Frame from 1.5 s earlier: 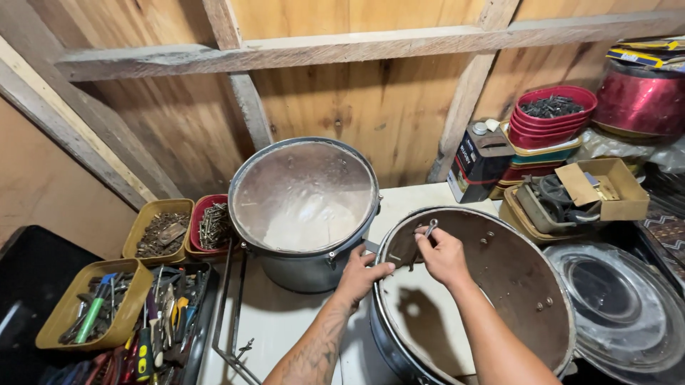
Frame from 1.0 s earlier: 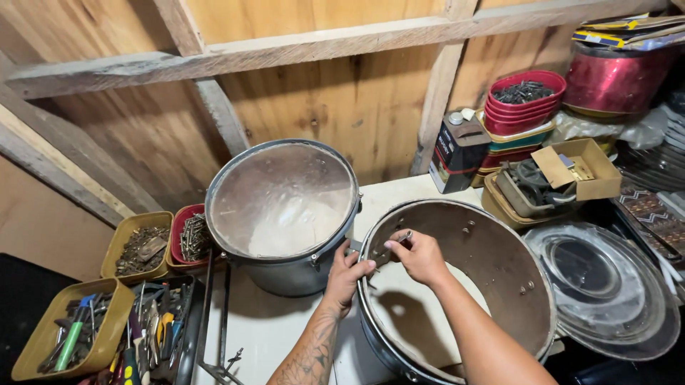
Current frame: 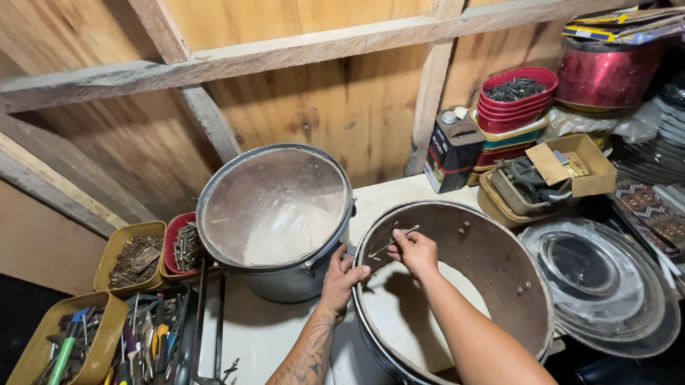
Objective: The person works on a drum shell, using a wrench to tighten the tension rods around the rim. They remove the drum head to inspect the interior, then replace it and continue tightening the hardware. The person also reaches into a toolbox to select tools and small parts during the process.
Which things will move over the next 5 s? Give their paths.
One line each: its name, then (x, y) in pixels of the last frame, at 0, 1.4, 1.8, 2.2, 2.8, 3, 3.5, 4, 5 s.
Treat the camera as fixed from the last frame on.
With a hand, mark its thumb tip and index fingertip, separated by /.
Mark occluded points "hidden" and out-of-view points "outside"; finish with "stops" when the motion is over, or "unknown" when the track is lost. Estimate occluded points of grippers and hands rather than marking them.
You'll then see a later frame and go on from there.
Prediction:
small steel wrench: (393, 242) (374, 283) (373, 282) (371, 277) (376, 257) (374, 243) (389, 237) (390, 240) (378, 265)
right hand: (395, 230)/(397, 234) (378, 295)/(379, 302) (377, 303)/(375, 306) (372, 297)/(371, 285) (372, 256)/(370, 255) (373, 232)/(373, 227) (397, 218)/(398, 217) (405, 219)/(406, 222) (385, 272)/(380, 264)

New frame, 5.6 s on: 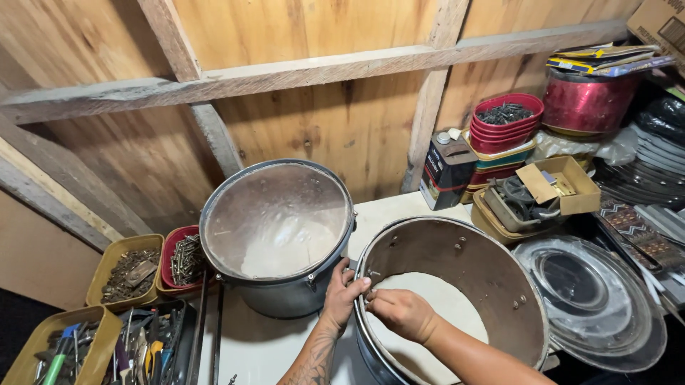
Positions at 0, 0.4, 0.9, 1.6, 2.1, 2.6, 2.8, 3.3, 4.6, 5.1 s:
small steel wrench: (370, 293) (388, 272) (374, 271) (383, 245) (392, 257) (394, 259) (393, 259) (391, 271) (375, 300) (379, 298)
open drum shell: (452, 306) (451, 308) (453, 306) (454, 304) (455, 303) (458, 303) (457, 300) (457, 292) (458, 302) (461, 302)
right hand: (370, 305)/(372, 308) (383, 269)/(384, 266) (377, 272)/(373, 270) (379, 243)/(381, 238) (408, 241)/(410, 239) (411, 241)/(411, 242) (411, 242)/(410, 243) (404, 262)/(403, 264) (379, 326)/(383, 337) (379, 321)/(388, 336)

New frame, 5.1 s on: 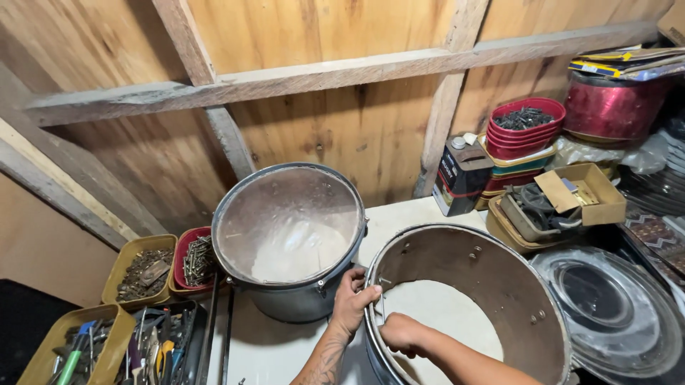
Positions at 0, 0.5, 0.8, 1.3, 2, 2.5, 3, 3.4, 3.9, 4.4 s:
small steel wrench: (383, 306) (386, 307) (398, 318) (401, 295) (390, 289) (384, 293) (383, 294) (385, 293) (397, 284) (396, 286)
left hand: (377, 289)/(364, 270) (378, 289)/(365, 271) (378, 288)/(365, 270) (375, 290)/(360, 268) (363, 276)/(377, 280) (368, 281)/(368, 287) (370, 282)/(369, 287) (371, 282)/(373, 287) stops
right hand: (383, 330)/(391, 345) (388, 340)/(392, 347) (427, 348)/(433, 348) (428, 299)/(426, 302) (411, 294)/(405, 296) (399, 296)/(397, 299) (395, 303)/(397, 305) (403, 298)/(401, 297) (401, 280)/(414, 274) (410, 278)/(417, 273)

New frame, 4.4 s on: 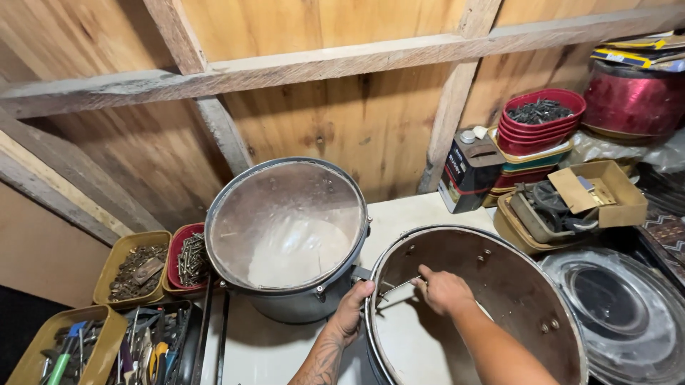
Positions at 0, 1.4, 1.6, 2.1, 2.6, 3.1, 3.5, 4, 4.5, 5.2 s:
small steel wrench: (400, 287) (427, 297) (457, 286) (468, 332) (491, 364) outside outside hidden hidden outside
open drum shell: (476, 314) (471, 334) (465, 335) stops
left hand: (373, 284)/(379, 289) (365, 282)/(374, 288) (363, 293)/(353, 292) (497, 366)/(501, 367) (474, 368)/(469, 372) outside outside outside outside outside
right hand: (415, 279)/(422, 274) (459, 305)/(456, 305) (481, 308)/(488, 321) outside/(491, 379) outside outside outside outside outside outside

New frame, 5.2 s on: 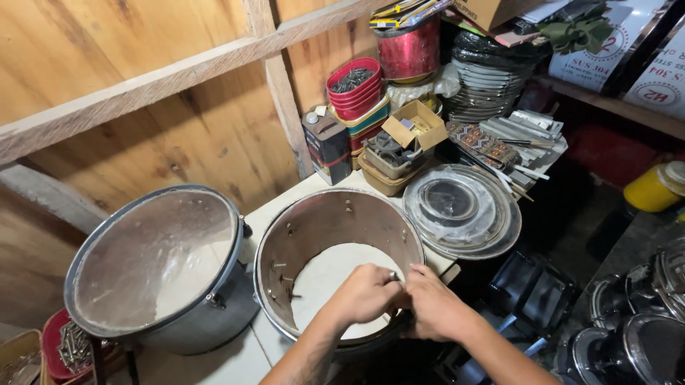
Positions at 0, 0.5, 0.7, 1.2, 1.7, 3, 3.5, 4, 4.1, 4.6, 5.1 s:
small steel wrench: (394, 278) (374, 303) (369, 318) (252, 290) (224, 371) hidden hidden (261, 370) hidden hidden hidden
open drum shell: (339, 269) (338, 273) (341, 273) (341, 253) (342, 239) (348, 224) (317, 220) (322, 221) (321, 221) (322, 226) (332, 219)
drum with clear head: (158, 269) (158, 269) (158, 269) (158, 269) (158, 269) (166, 305) (146, 344) (158, 354) (155, 356) (157, 361) (172, 316)
left hand: (395, 289)/(390, 304) (381, 304)/(377, 315) (366, 315)/(368, 324) (254, 318)/(247, 295) outside/(226, 376) unknown
right hand: (404, 343)/(406, 307) (411, 334)/(398, 319) (411, 333)/(393, 323) (412, 285)/(397, 267) (350, 337)/(377, 301) (399, 297)/(411, 256) (390, 270)/(392, 231) (372, 221)/(390, 206) (362, 226)/(387, 204) (364, 233)/(389, 208) (370, 222)/(384, 209)

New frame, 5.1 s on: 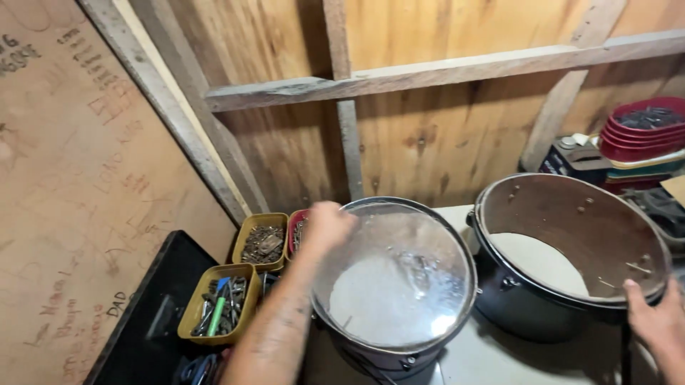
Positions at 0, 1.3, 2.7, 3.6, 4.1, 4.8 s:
small steel wrench: hidden hidden (621, 236) (632, 240) stops
open drum shell: (567, 252) (555, 252) (553, 251) (547, 248) stops
left hand: (350, 222)/(345, 225) (401, 154)/(396, 151) (615, 213)/(618, 213) (622, 219)/(629, 218) (635, 224)/(641, 219) (632, 210)/(637, 219)
right hand: (629, 280)/(654, 274) (624, 277)/(665, 283) (651, 281)/(669, 287) (638, 285)/(657, 280) stops

